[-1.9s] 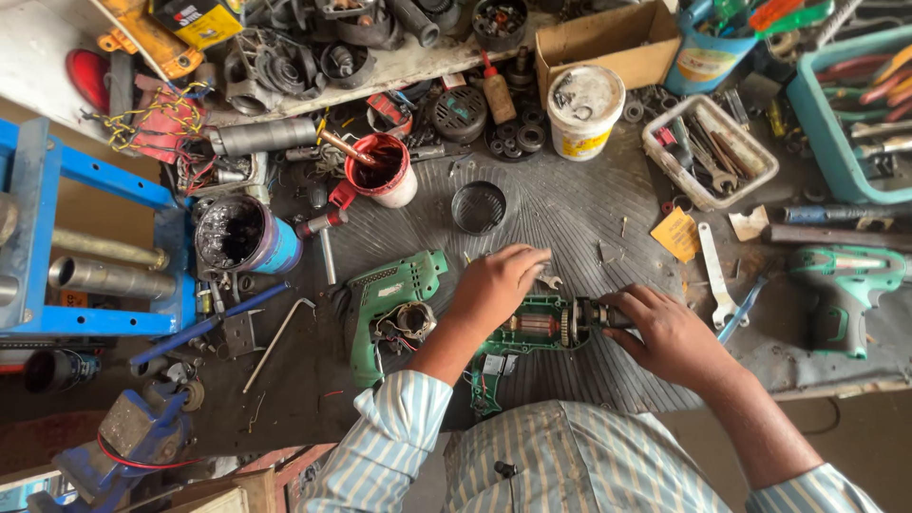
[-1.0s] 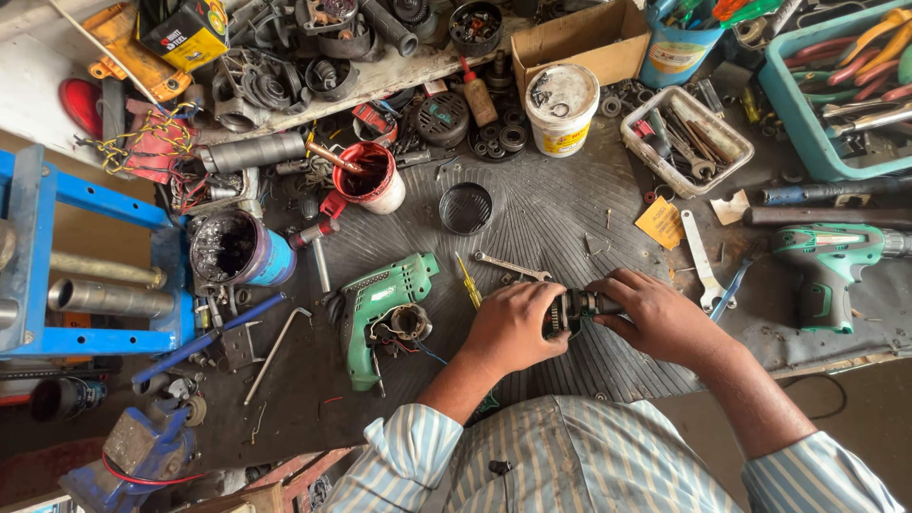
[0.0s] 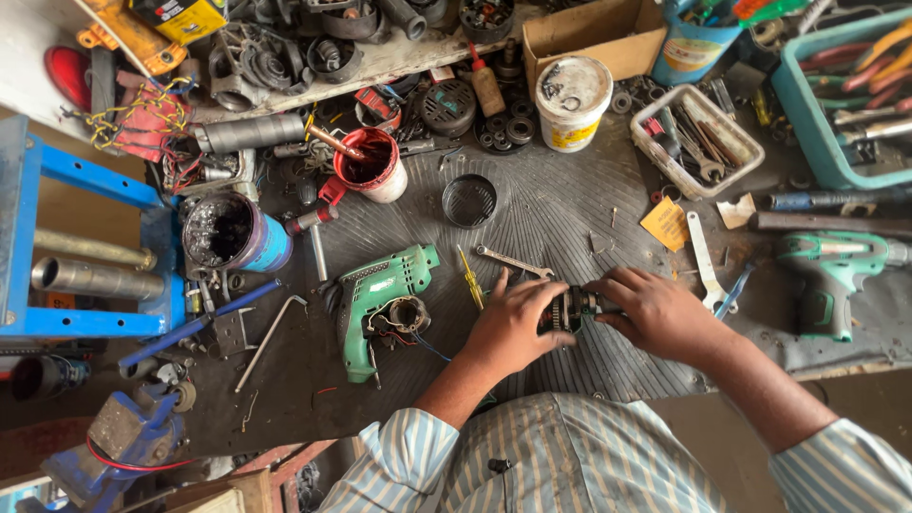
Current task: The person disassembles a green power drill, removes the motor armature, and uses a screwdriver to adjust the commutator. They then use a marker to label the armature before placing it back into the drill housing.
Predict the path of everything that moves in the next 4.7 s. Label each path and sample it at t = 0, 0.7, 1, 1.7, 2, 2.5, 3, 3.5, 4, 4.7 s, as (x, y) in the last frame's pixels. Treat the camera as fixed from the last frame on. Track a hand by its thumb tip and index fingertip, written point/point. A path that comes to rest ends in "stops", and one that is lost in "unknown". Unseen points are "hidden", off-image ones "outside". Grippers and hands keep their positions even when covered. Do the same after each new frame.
open green drill half with armature and chuck: (549, 313) (566, 309) (560, 304) (556, 307) (557, 307) (543, 311) (558, 306) (570, 301) (555, 305) (572, 306)
left hand: (574, 343)/(564, 283) (589, 337)/(576, 272) (573, 325)/(566, 277) (573, 330)/(565, 280) (582, 333)/(571, 279) (512, 327)/(503, 275) (538, 331)/(530, 292) (563, 314)/(559, 283) (548, 322)/(545, 291) (585, 333)/(586, 275)
right hand: (596, 324)/(590, 290) (609, 313)/(599, 279) (603, 310)/(587, 275) (600, 314)/(589, 280) (602, 317)/(596, 283) (593, 339)/(581, 270) (600, 331)/(594, 270) (612, 316)/(608, 269) (597, 316)/(596, 277) (609, 324)/(608, 277)

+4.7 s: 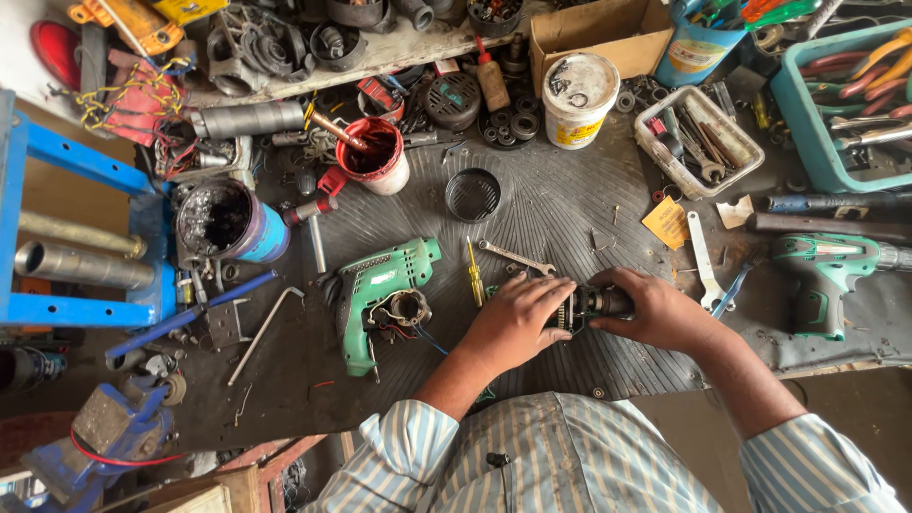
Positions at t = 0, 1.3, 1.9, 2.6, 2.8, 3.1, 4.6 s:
open green drill half with armature and chuck: (559, 311) (533, 319) (534, 318) (541, 326) (541, 326) (542, 325) (550, 319)
left hand: (570, 338)/(573, 281) (486, 326)/(483, 306) (527, 282)/(506, 270) (566, 309)/(571, 286) (566, 312)/(570, 289) (567, 308)/(578, 290) (541, 303)/(546, 284)
right hand: (594, 329)/(594, 283) (564, 380)/(591, 367) (620, 338)/(644, 350) (609, 345)/(615, 335) (611, 345)/(615, 333) (611, 337)/(613, 323) (591, 299)/(593, 301)

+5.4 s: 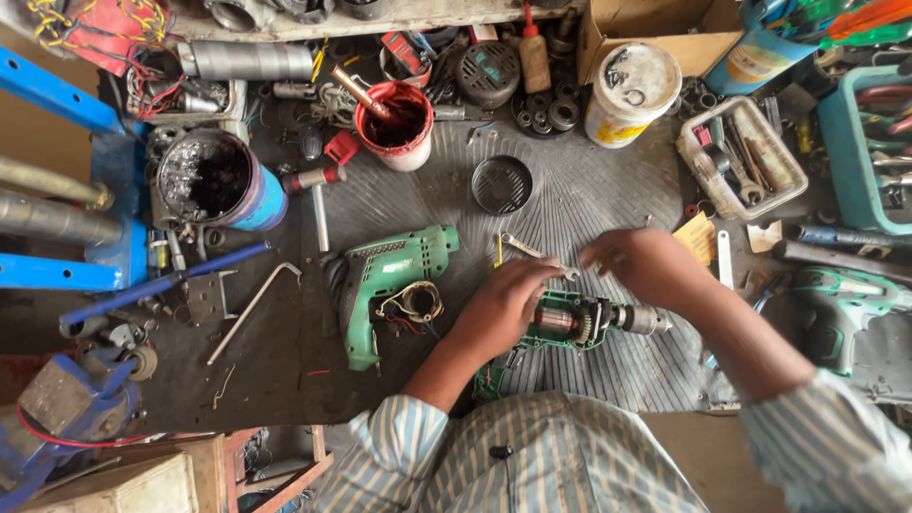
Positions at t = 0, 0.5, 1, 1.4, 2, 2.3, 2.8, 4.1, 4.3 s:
open green drill half with armature and chuck: (557, 321) (551, 317) (550, 313) (575, 293) (583, 302) stops
small grey trigger switch: (522, 358) (522, 358) (522, 358) (522, 358) (557, 353) (537, 370) (542, 389) (550, 369) (551, 373)
left hand: (541, 291)/(559, 269) (489, 317)/(489, 299) (479, 378)/(462, 369) (516, 364)/(498, 358) (503, 346)/(506, 319) (494, 342)/(493, 330) (504, 354)/(507, 334) (519, 348)/(521, 335) (517, 349)/(523, 337)
right hand: (615, 265)/(584, 257) (659, 314)/(696, 275) (572, 349)/(607, 255) (602, 325)/(636, 280) (550, 332)/(571, 295) (541, 336)/(557, 309) (561, 356)/(560, 336) (537, 364)/(531, 339) (541, 364)/(530, 345)

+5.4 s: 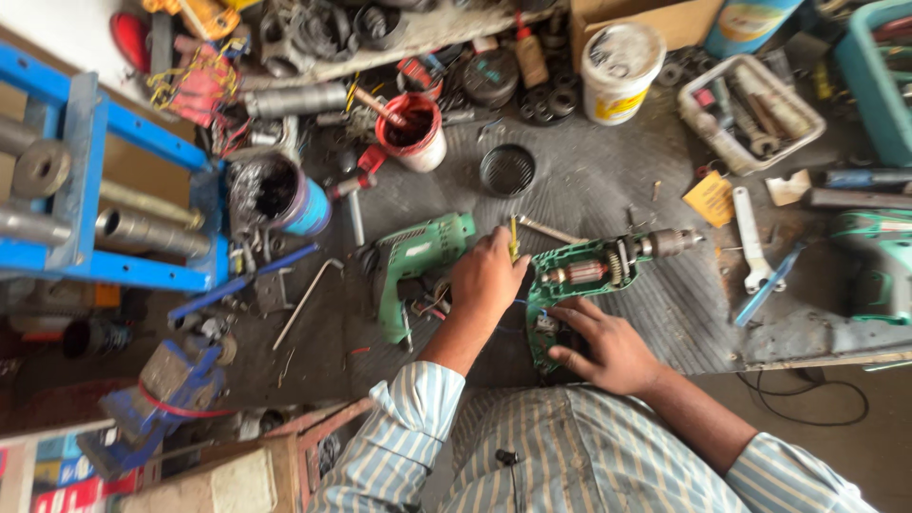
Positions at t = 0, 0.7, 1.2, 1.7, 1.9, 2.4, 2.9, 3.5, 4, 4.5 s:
yellow screwdriver: (513, 241) (496, 272) (538, 325) (552, 306) (549, 310) (542, 344) (544, 343) stops
small grey trigger switch: (547, 325) (559, 323) (561, 330) (568, 333) (569, 337) (567, 339) (560, 341) (553, 349) (557, 347) (562, 345)
left hand: (528, 259)/(506, 243) (510, 280)/(497, 276) (528, 337)/(527, 322) (555, 318)/(547, 303) (560, 320)/(547, 309) (530, 364)/(533, 345) (530, 361)/(531, 344) (531, 356)/(521, 355) (538, 363)/(529, 357) (539, 366)/(538, 358)
right hand: (554, 353)/(550, 310) (560, 342)/(559, 316) (543, 349)/(563, 324) (553, 352)/(563, 324) (553, 355)/(566, 329) (553, 353)/(561, 329) (546, 355)/(556, 326) (541, 370)/(554, 334) (544, 381)/(556, 342) (546, 364)/(561, 331)

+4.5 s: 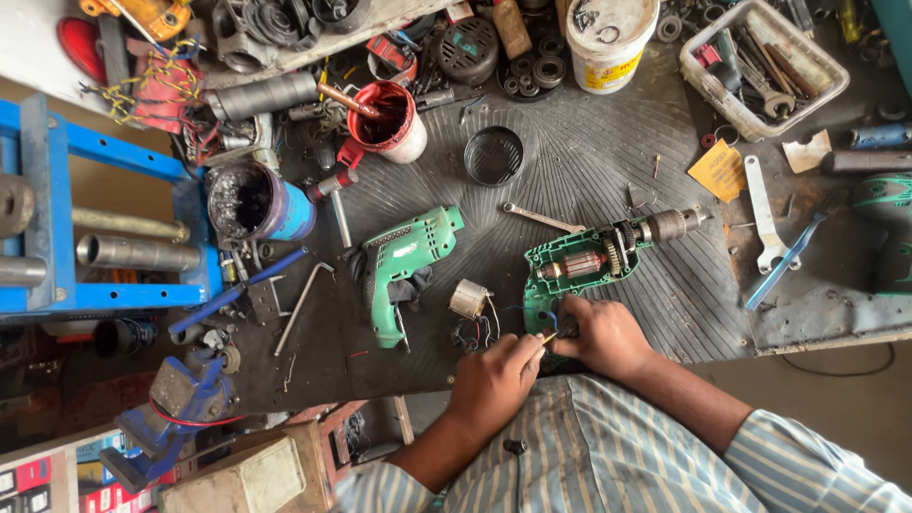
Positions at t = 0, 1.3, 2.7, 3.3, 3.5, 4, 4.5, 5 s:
open green drill half with armature and chuck: (583, 265) (583, 265) (583, 265) (583, 265) (583, 265) (583, 265) (596, 257) (584, 238)
yellow screwdriver: (547, 339) (384, 355) (436, 347) (397, 310) (398, 310) (420, 296) stops
metal stator coil with wires: (469, 299) (469, 299) (484, 306) (478, 303) (474, 304) (542, 313) (694, 304) (655, 307)
small grey trigger switch: (566, 326) (583, 323) hidden (531, 347) (562, 295) stops
left hand: (541, 353)/(539, 344) (424, 330)/(383, 307) (479, 332)/(488, 326) (438, 311)/(425, 279) (441, 313)/(426, 275) (463, 330)/(462, 299) (588, 361)/(562, 288) (540, 313)/(516, 259)
right hand: (550, 345)/(565, 311) (578, 307)/(588, 297) (565, 326)/(569, 315) (535, 327)/(539, 303) (466, 325)/(479, 283) (531, 342)/(550, 307) (692, 307)/(693, 278) (630, 330)/(637, 283)

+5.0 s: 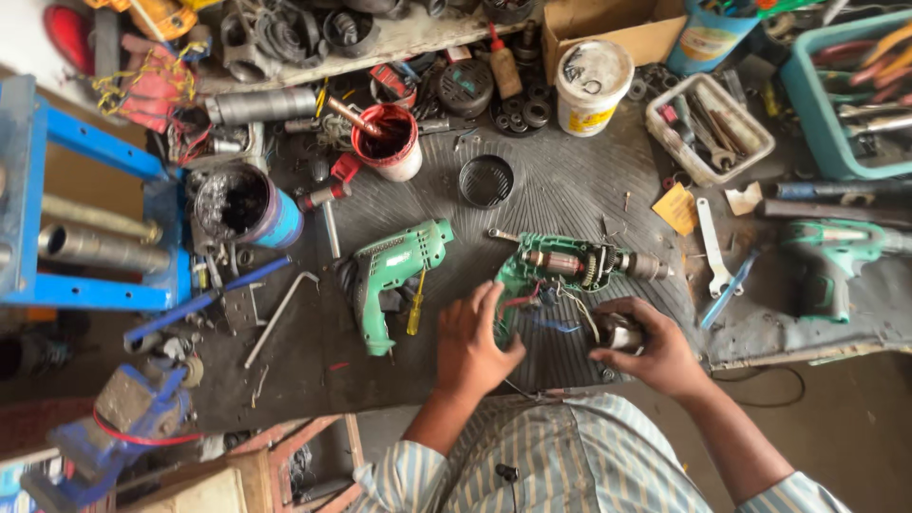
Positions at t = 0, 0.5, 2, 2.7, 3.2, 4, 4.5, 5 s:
metal stator coil with wires: (618, 332) (589, 335) (567, 323) (574, 324) (574, 324) (566, 326) (549, 330) (557, 330)
small grey trigger switch: (549, 294) (549, 294) (523, 281) (550, 218) (573, 273) (554, 287) (576, 258) (598, 260)
left hand: (515, 335)/(497, 281) (499, 315)/(488, 307) (512, 247)/(515, 241) (554, 232)/(553, 207) (571, 313)/(556, 294) (547, 307)/(543, 272) (520, 344)/(496, 304) (522, 326)/(503, 278)
right hand: (597, 354)/(603, 310) (582, 358)/(582, 330) (588, 332)/(583, 321) (573, 286)/(566, 289) (595, 291)/(584, 296) (578, 363)/(570, 302) (552, 355)/(559, 310) (602, 285)/(608, 274)

